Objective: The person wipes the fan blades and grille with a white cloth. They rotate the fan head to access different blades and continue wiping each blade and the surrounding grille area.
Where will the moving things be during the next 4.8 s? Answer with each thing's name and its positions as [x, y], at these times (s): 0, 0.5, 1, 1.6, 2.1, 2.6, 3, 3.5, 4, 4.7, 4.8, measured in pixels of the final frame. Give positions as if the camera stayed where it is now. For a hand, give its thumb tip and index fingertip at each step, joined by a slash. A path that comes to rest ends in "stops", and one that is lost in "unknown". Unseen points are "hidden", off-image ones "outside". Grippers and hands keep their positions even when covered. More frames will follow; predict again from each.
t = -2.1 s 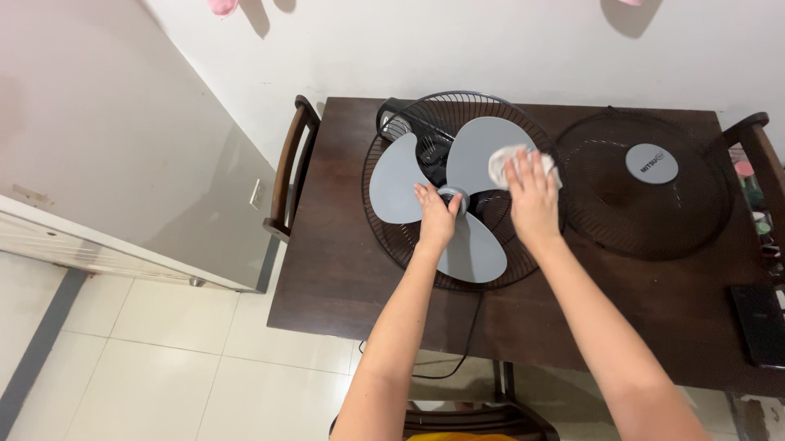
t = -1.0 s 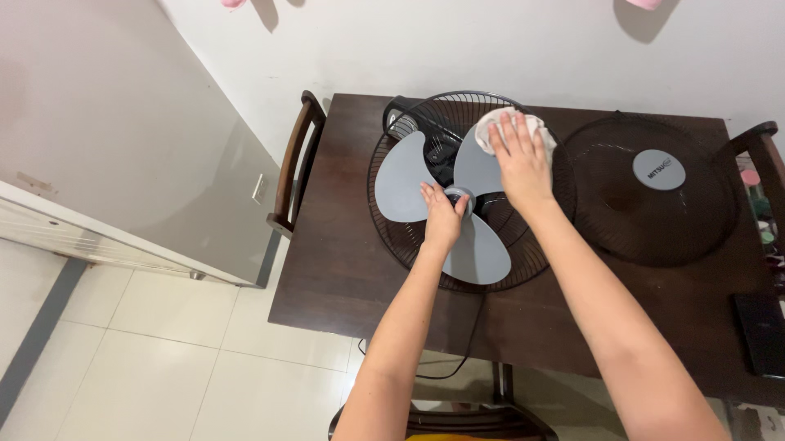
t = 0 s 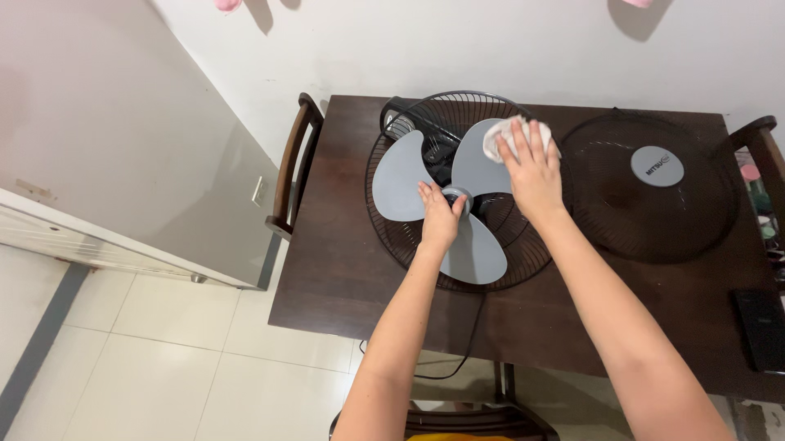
white cloth: [519, 140] [486, 159] [520, 166] [496, 182] [524, 146] [488, 128] [489, 166] [517, 157] [515, 156] [485, 161] [487, 168]
left hand: [464, 198]/[430, 183] [463, 196]/[429, 183] [458, 192]/[426, 187] [458, 192]/[426, 188] [459, 192]/[426, 190] [460, 192]/[427, 189] [459, 193]/[426, 189] [464, 196]/[439, 164] [470, 225]/[475, 176] [475, 211]/[446, 170] [475, 210]/[446, 171]
right hand: [517, 167]/[499, 138] [477, 184]/[459, 155] [519, 191]/[502, 164] [493, 204]/[473, 181] [520, 173]/[506, 143] [477, 151]/[462, 119] [487, 189]/[463, 163] [518, 182]/[502, 155] [518, 180]/[501, 152] [484, 180]/[465, 160] [482, 185]/[462, 169]

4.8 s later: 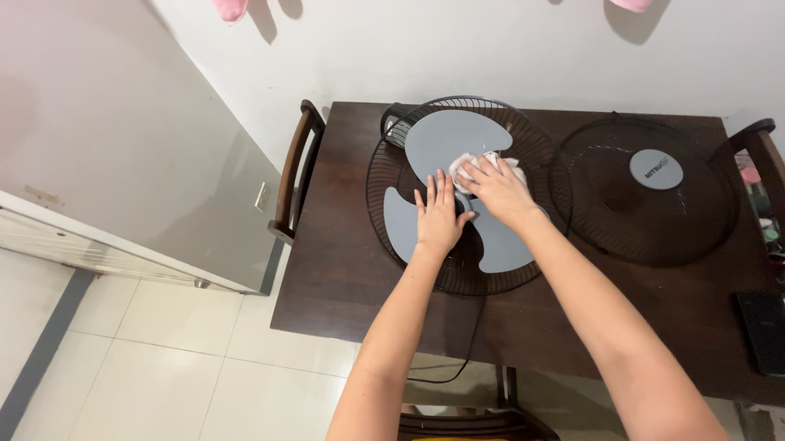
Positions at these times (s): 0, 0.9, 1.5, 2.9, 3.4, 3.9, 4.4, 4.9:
white cloth: [486, 173] [510, 193] [522, 185] [529, 174] [508, 178] [501, 199] [520, 161] [496, 196]
left hand: [474, 214]/[445, 176] [468, 207]/[436, 180] [463, 200]/[430, 186] stops
right hand: [481, 189]/[461, 174] [498, 211]/[483, 187] [514, 205]/[500, 173] [521, 196]/[511, 166] [493, 192]/[481, 159] [494, 216]/[476, 187] [508, 177]/[496, 146] [480, 210]/[464, 183]

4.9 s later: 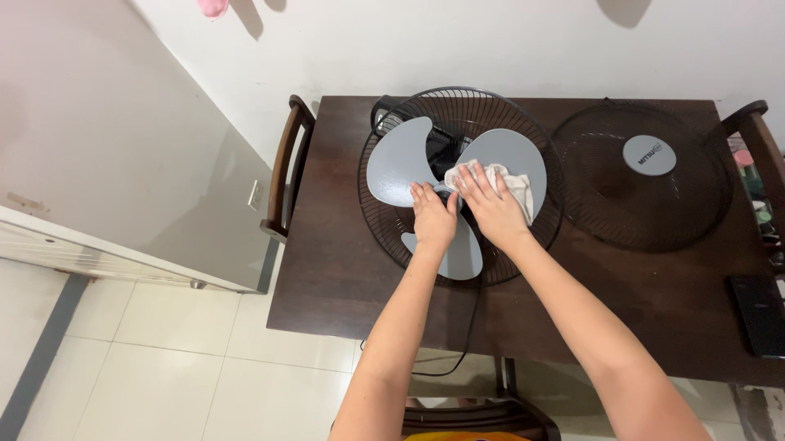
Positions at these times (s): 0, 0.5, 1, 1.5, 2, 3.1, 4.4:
white cloth: [491, 187] [515, 187] [511, 187] [485, 182] [499, 194] [499, 140] [508, 155]
right hand: [475, 202]/[458, 175] [509, 210]/[489, 183] [504, 208]/[486, 184] [474, 202]/[456, 183] [489, 217]/[470, 198] [476, 169]/[477, 132] [505, 184]/[496, 144]

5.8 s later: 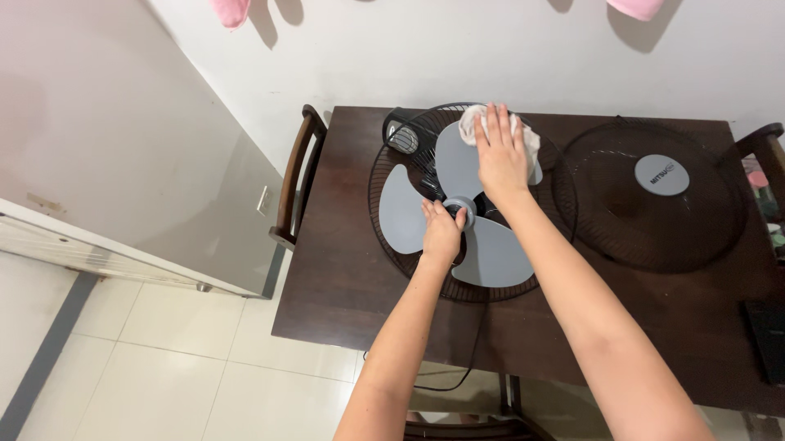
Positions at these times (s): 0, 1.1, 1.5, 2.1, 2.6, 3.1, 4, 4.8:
white cloth: [499, 137] [500, 143] [489, 147] [483, 180] [490, 141] [521, 171] [525, 161] [490, 159]
left hand: [464, 210]/[434, 201] [463, 211]/[434, 201] [463, 212]/[435, 202] [465, 210]/[437, 201] [464, 209]/[436, 201] [464, 209]/[436, 203] [465, 207]/[460, 175] [465, 208]/[445, 182]
right hand: [486, 149]/[478, 115] [488, 158]/[479, 124] [473, 166]/[464, 134] [472, 203]/[455, 173] [480, 164]/[464, 131] [516, 186]/[512, 149] [533, 169]/[518, 141] [485, 173]/[461, 156]

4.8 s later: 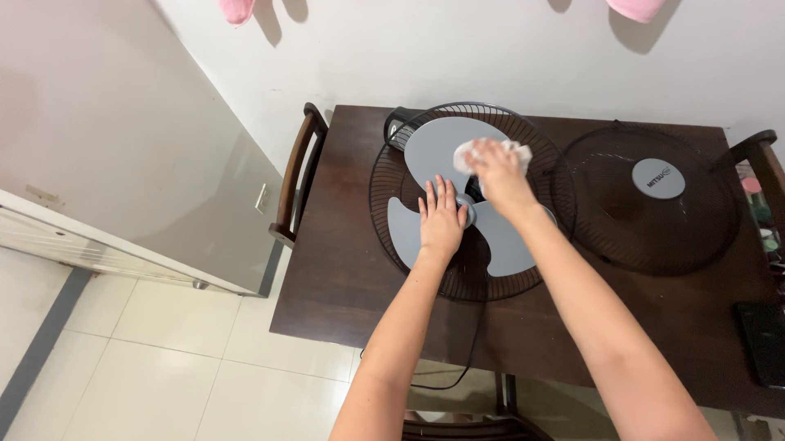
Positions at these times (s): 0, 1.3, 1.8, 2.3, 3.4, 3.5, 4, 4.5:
white cloth: [492, 158] [513, 234] [538, 205] [511, 223] [536, 216] [536, 215] [522, 221] [556, 201]
fan with three grey blades: [459, 208] [458, 204] [460, 204] [459, 204] [462, 206] [463, 204] [478, 200] [478, 201]
left hand: [465, 207]/[446, 181] [470, 208]/[446, 181] [469, 206]/[444, 182] [468, 208]/[445, 183] [464, 206]/[441, 183] [467, 208]/[442, 183] [490, 210]/[461, 183] [487, 208]/[458, 184]
right hand: [486, 172]/[463, 155] [499, 252]/[488, 220] [515, 223]/[517, 188] [497, 241]/[486, 209] [518, 228]/[524, 197] [518, 229]/[521, 198] [508, 239]/[505, 208] [523, 210]/[549, 179]

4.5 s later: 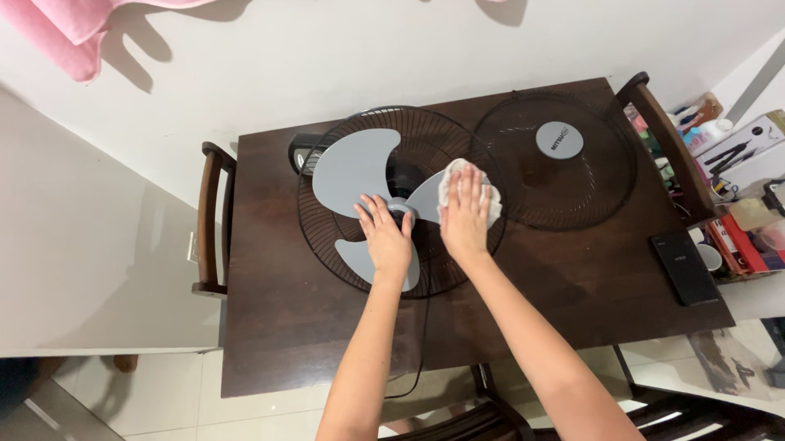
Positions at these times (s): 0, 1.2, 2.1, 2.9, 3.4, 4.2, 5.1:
white cloth: [469, 192] [437, 210] [471, 190] [435, 197] [468, 197] [429, 202] [455, 184]
right hand: [442, 208]/[456, 172] [429, 228]/[413, 196] [460, 201]/[461, 165] [428, 214]/[411, 183] [457, 204]/[462, 173] [421, 222]/[407, 189] [443, 197]/[444, 159]

